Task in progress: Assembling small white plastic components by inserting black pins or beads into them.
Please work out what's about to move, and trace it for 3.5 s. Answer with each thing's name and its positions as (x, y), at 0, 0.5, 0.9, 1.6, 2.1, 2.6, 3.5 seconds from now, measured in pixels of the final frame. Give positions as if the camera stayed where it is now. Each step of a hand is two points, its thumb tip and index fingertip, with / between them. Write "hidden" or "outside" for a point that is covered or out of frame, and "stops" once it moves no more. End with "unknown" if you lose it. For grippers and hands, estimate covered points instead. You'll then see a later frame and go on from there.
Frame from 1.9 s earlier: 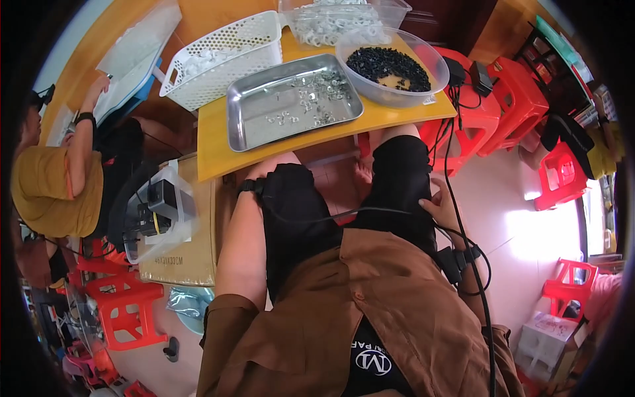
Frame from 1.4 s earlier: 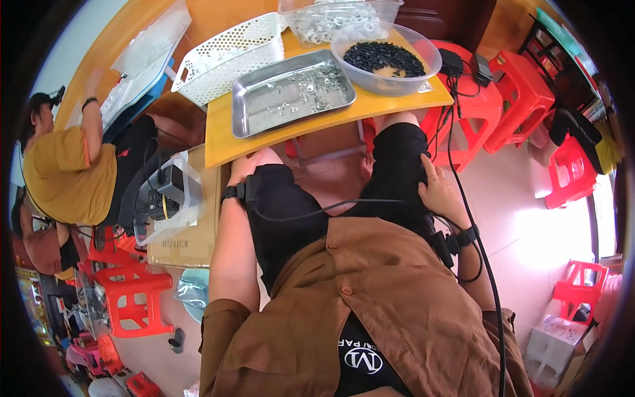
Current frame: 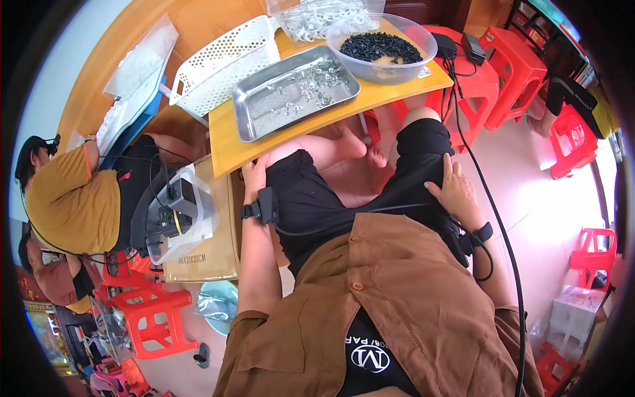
left hand: (266, 150)/(262, 144) (298, 156)/(294, 145) (319, 166)/(316, 154) (329, 168)/(324, 158) (323, 170)/(318, 161) (317, 178)/(311, 167) (266, 183)/(265, 177)
right hand: (429, 184)/(450, 155) (431, 186)/(454, 157) (436, 185)/(457, 157) (438, 173)/(455, 144) (432, 177)/(443, 145) (409, 182)/(413, 146) (493, 134)/(493, 129)

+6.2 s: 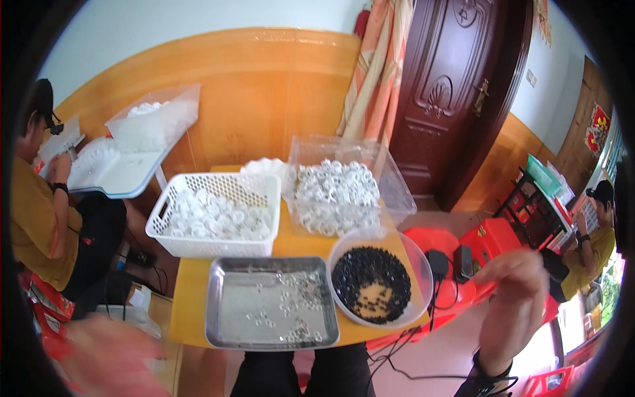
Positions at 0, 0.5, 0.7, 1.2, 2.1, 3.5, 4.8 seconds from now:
right hand: (524, 304)/(508, 279) (364, 375)/(358, 363) (368, 373)/(367, 365) (394, 349)/(392, 339) (366, 280)/(358, 249) (340, 316)/(330, 307) (238, 227)/(227, 207)

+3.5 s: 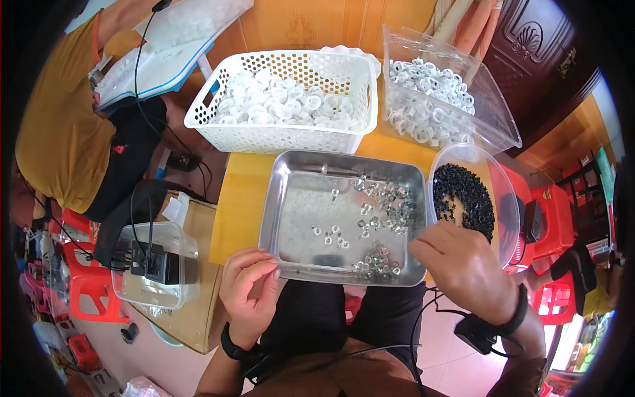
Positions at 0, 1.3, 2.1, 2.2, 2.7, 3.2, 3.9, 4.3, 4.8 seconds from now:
handful of white plastic caps: hidden hidden (299, 127) (298, 130) (307, 102) (314, 188) (308, 198) stops
left hand: (279, 270)/(276, 265) (287, 281)/(284, 275) (288, 280)/(285, 274) (289, 279)/(285, 274) (292, 282)/(290, 278) (290, 278)/(286, 272) (290, 276)/(286, 271) (289, 279)/(288, 277) (292, 285)/(290, 280)
right hand: (434, 261)/(426, 248) (303, 125)/(290, 100) (299, 146)/(291, 120) (301, 151)/(288, 125) (312, 116)/(295, 89) (323, 209)/(289, 178) (321, 200)/(298, 186) (349, 153)/(338, 140) (325, 148)/(313, 122)

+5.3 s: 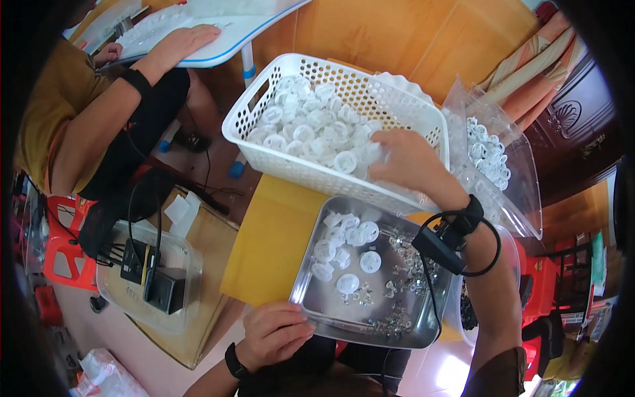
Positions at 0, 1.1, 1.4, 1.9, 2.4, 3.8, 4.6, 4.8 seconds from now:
handful of white plastic caps: (371, 156) (330, 236) (339, 236) hidden hidden hidden hidden hidden
small metal ring clip: hidden hidden hidden hidden hidden (367, 362) (394, 364) (410, 365)
left hand: (310, 330)/(309, 327) (306, 325)/(308, 326) (306, 325)/(310, 324) (305, 320)/(307, 321) (304, 321)/(307, 320) (359, 364)/(355, 349) (355, 340)/(359, 329) (339, 299)/(343, 288)
right hand: (373, 168)/(373, 145) (324, 252)/(321, 215) (387, 248)/(380, 236) (384, 251)/(383, 249) (393, 255)/(390, 250) (371, 370)/(380, 371) (395, 368)/(402, 367) (408, 366)/(416, 367)

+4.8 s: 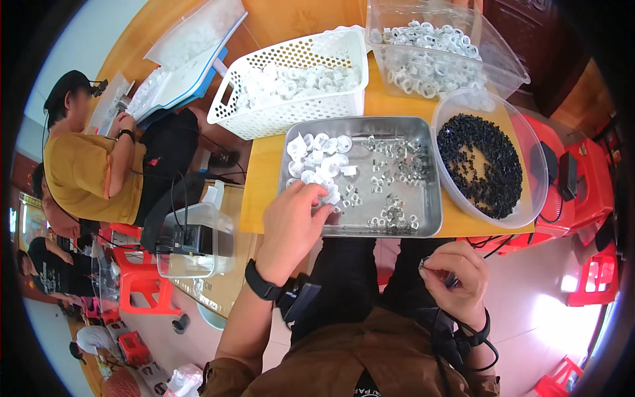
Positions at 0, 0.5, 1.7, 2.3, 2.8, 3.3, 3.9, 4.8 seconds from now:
round white plastic cap: (328, 194) (337, 192) (375, 261) (379, 262) (383, 260) (383, 266) (373, 266) (357, 261)
small metal ring clip: (423, 263) (431, 271) (388, 258) hidden hidden hidden hidden hidden
left hand: (328, 206)/(325, 193) (330, 200)/(331, 190) (356, 247)/(385, 247) (362, 249)/(382, 245) (371, 260)/(383, 248) (375, 275)/(385, 253) (369, 274)/(377, 249) (359, 262)/(362, 250)
right hand: (424, 268)/(429, 263) (432, 273)/(439, 269) (393, 261)/(395, 254) (384, 271)/(384, 264) (386, 273)/(386, 263) (389, 277)/(391, 264) (400, 280)/(383, 263) (388, 276)/(379, 258)

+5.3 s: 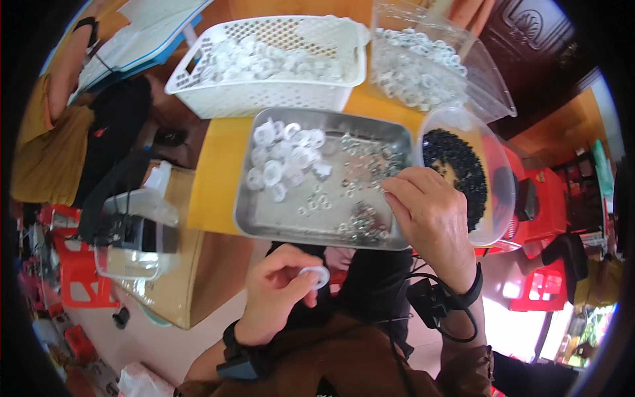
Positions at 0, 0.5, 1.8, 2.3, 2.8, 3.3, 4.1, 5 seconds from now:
round white plastic cap: (315, 277) (301, 275) (375, 274) (362, 281) (362, 280) (359, 287) (361, 291) (364, 293)
small black pin: hidden (452, 182) (390, 285) (374, 296) (371, 293) (383, 291) (369, 291) hidden
left hand: (312, 275)/(315, 267) (300, 276)/(302, 266) (373, 291)/(380, 279) (363, 300)/(367, 288) (362, 297)/(366, 287) (366, 301)/(363, 274) (363, 311)/(363, 279) (370, 305)/(369, 278)
right hand: (403, 199)/(400, 194) (460, 190)/(460, 183) (393, 287)/(407, 281) (375, 296)/(390, 287) (371, 296)/(377, 286) (384, 292)/(390, 284) (385, 295)/(384, 285) (380, 293)/(380, 284)

